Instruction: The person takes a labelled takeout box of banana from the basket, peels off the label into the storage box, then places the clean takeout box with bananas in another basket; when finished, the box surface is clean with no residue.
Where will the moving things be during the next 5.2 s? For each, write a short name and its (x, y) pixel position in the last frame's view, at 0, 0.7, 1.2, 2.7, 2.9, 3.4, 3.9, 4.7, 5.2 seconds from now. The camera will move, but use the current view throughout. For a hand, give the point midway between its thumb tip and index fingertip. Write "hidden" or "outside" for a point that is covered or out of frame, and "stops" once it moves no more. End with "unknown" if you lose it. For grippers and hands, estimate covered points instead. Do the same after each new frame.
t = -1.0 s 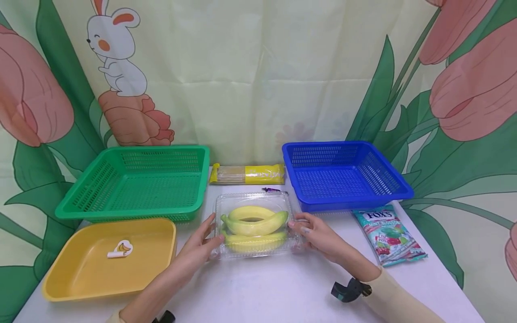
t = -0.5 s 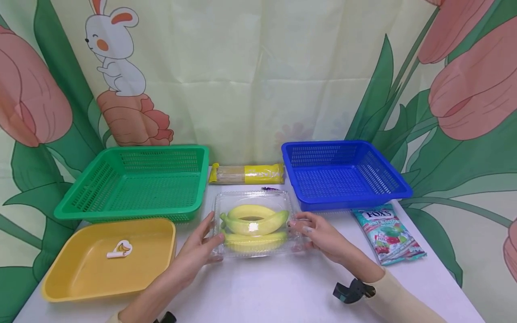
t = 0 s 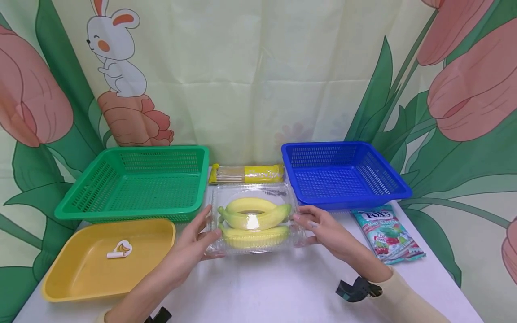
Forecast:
clear plastic takeout box with bananas: (254, 217) (243, 198) (233, 183) (182, 154) (176, 150) (170, 145) (167, 143) (164, 146) (163, 147)
left hand: (217, 219) (202, 197) (191, 181) (140, 150) (134, 146) (128, 138) (127, 134) (126, 140) (125, 142)
right hand: (296, 215) (289, 198) (277, 183) (225, 151) (221, 151) (217, 160) (204, 186) (199, 194) (197, 196)

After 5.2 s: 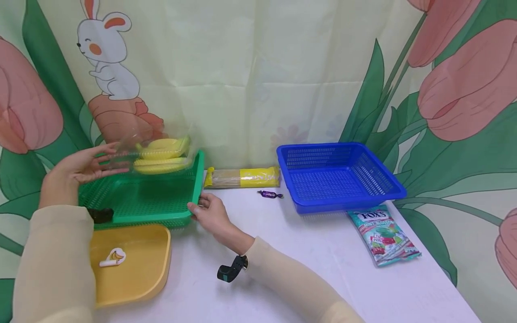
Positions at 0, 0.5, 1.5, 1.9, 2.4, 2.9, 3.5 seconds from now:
clear plastic takeout box with bananas: (158, 150) (157, 160) (155, 180) (152, 181) (156, 185) stops

